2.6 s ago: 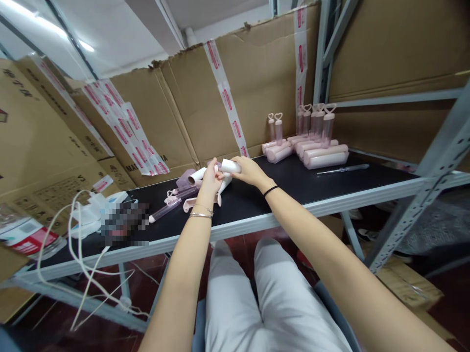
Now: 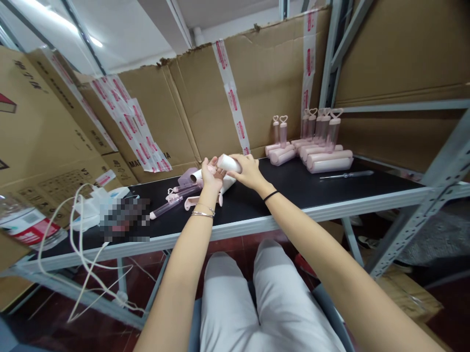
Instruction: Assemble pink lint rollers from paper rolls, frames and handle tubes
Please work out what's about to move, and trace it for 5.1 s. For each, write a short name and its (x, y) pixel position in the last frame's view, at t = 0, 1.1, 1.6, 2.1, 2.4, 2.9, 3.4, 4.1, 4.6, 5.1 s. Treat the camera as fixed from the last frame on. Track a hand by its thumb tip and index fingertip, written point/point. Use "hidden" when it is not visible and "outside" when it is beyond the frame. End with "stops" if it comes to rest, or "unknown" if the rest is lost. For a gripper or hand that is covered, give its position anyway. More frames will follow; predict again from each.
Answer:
white paper roll: (231, 164) (234, 162) (238, 158) (248, 156) (242, 158) (206, 162) (202, 159) (205, 155) (219, 158) (215, 157)
pink roller frame: (194, 200) (194, 200) (194, 200) (194, 200) (194, 200) (194, 200) (203, 200) (224, 175) (227, 147) (225, 150)
round pink end cap: (222, 161) (247, 154) hidden hidden hidden hidden hidden hidden hidden hidden
round pink end cap: (211, 169) (219, 168) (228, 164) (240, 161) hidden hidden hidden hidden hidden hidden
left hand: (208, 157)/(216, 159) (207, 159)/(227, 158) (215, 157)/(229, 153) (196, 158)/(207, 153) (220, 156)/(227, 157) (201, 156)/(210, 154) (195, 154)/(203, 151) (196, 152)/(210, 145) (218, 149)/(228, 154) (216, 149)/(220, 154)
right hand: (227, 173)/(229, 158) (231, 165)/(241, 146) (230, 165)/(248, 143) (237, 161)/(254, 139) (231, 168)/(246, 141) (222, 188)/(222, 188) (215, 201)/(219, 195) (223, 176)/(226, 181) (234, 154)/(232, 154) (227, 163)/(228, 162)

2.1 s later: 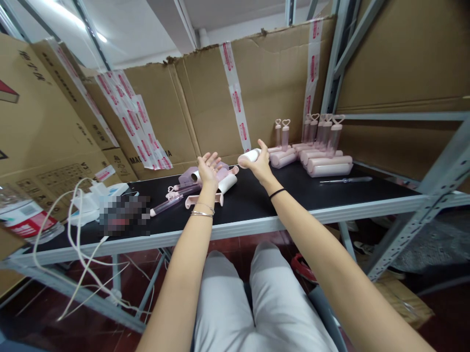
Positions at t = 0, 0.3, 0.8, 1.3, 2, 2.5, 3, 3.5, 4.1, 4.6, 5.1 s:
white paper roll: (250, 157) (244, 158) (209, 161) (205, 158) (209, 154) (222, 158) (218, 157) (217, 158) (217, 158) (214, 157) (219, 158)
pink roller frame: (197, 198) (197, 198) (197, 198) (205, 199) (227, 175) (231, 147) (229, 150) (229, 153) (228, 155) (225, 155) (229, 157)
left hand: (199, 157)/(210, 152) (223, 156)/(230, 157) (204, 155)/(213, 154) (198, 153)/(206, 151) (200, 150)/(213, 144) (222, 149)/(231, 154) (219, 149)/(223, 154) (217, 149)/(222, 159) (217, 147)/(222, 158) (214, 146)/(220, 157) (219, 148)/(226, 158)
right hand: (239, 162)/(257, 140) (233, 168)/(249, 143) (224, 187)/(223, 188) (216, 200)/(220, 195) (225, 175)/(228, 181) (237, 155)/(235, 154) (230, 163)/(230, 162) (224, 170)/(224, 168) (222, 171)/(223, 169) (220, 172)/(220, 171) (224, 172)/(225, 175)

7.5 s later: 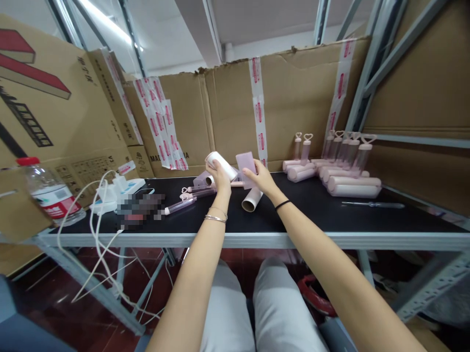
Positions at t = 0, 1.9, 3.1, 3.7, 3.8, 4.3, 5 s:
white paper roll: (222, 166) (235, 167) (235, 171) stops
pink roller frame: (224, 164) (240, 167) (242, 168) (247, 170) stops
translucent handle tube with heart loop: (181, 205) (196, 153) (268, 162) (274, 162) (272, 162) (270, 162) (268, 164)
translucent pink roller cover: (246, 167) (236, 168) (235, 172) stops
left hand: (212, 159)/(208, 159) (227, 161)/(232, 162) (237, 158)/(232, 159) (244, 160)/(234, 158) (243, 160)/(232, 159) (239, 160)/(228, 159) (241, 162)/(228, 159)
right hand: (243, 169)/(246, 162) (182, 168)/(189, 159) (261, 154)/(264, 162) (267, 152)/(270, 160) (266, 152)/(269, 159) (258, 159)/(263, 161) (255, 163)/(259, 165)

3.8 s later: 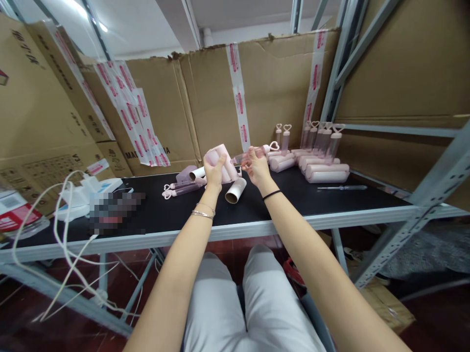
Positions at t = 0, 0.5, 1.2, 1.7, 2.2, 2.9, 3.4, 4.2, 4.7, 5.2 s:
white paper roll: (217, 166) (215, 166) (215, 167) (216, 164) (285, 172) (288, 174) (286, 172) stops
white paper roll: (236, 191) (236, 191) (236, 191) (236, 191) (236, 191) (236, 191) (236, 191) (236, 191) (237, 191) (239, 181)
pink roller frame: (228, 163) (226, 163) (226, 164) (227, 162) (283, 164) (284, 166) (282, 165) (287, 163) stops
translucent handle tube with heart loop: (253, 154) (251, 154) (249, 156) (250, 154) (284, 142) (289, 144) stops
translucent pink roller cover: (218, 166) (216, 166) (216, 167) (217, 164) (285, 172) (288, 174) (286, 172) stops
left hand: (224, 153)/(214, 152) (221, 153)/(210, 153) (223, 155)/(210, 153) (224, 154)/(212, 152) (219, 155)/(215, 156) (222, 162)/(218, 160) (224, 168)/(222, 163) (219, 184)/(218, 177) (221, 185)/(221, 180) (226, 169)/(225, 174)
right hand: (247, 144)/(250, 151) (240, 151)/(245, 153) (236, 155)/(241, 157) (238, 152)/(243, 154) (280, 148)/(281, 144) (287, 160)/(287, 158) (285, 155)/(291, 151) (241, 170)/(242, 176) (230, 176)/(235, 185) (251, 154)/(246, 166)

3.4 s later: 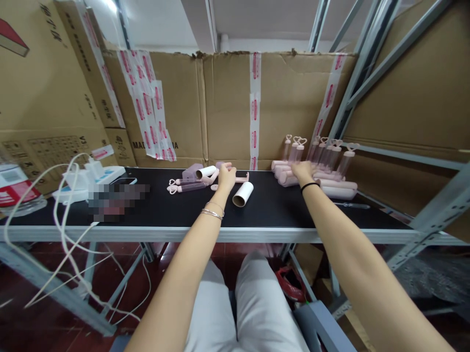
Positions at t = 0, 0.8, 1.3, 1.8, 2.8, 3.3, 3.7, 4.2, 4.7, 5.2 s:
white paper roll: (243, 194) (243, 194) (246, 193) (250, 184) (242, 172) (244, 168) (262, 157) (260, 158) (261, 158) (268, 158)
pink roller frame: (240, 179) (245, 179) (241, 180) (253, 178) stops
round pink end cap: (214, 187) hidden hidden hidden (230, 170) (230, 164) (259, 148) (257, 150) hidden hidden
left hand: (233, 169)/(231, 164) (226, 184)/(225, 178) (227, 186)/(228, 181) (235, 171)/(234, 175) (219, 159)/(232, 160) (225, 162)/(225, 159) (218, 182)/(215, 177) (232, 187)/(231, 186) (178, 193)/(176, 189) (192, 161)/(190, 159)
right hand: (293, 165)/(299, 161) (249, 174)/(248, 180) (238, 178)/(241, 188) (262, 159)/(255, 170) (245, 170)/(244, 168) (243, 174)/(245, 165) (252, 163)/(260, 160) (249, 163)/(258, 162) (249, 164)/(258, 162) (256, 156)/(260, 160)

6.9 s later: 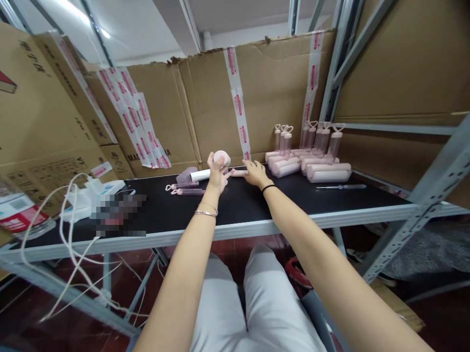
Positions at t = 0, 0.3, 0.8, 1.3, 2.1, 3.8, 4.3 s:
white paper roll: (222, 160) (220, 164) (225, 167) (224, 169) (214, 165) stops
pink roller frame: (240, 173) (243, 169) (239, 158) (233, 162) (223, 161) (218, 164) (219, 164)
left hand: (223, 155)/(215, 153) (206, 153)/(219, 154) (233, 162)/(224, 156) (229, 161)/(220, 155) (213, 155)/(218, 164) (206, 154)/(219, 165) (210, 154)/(216, 164)
right hand: (245, 175)/(243, 164) (247, 170)/(247, 172) (233, 158)/(233, 161) (228, 163)/(232, 166) (221, 174)/(225, 173) (218, 173)/(222, 179) (216, 175)/(222, 179)

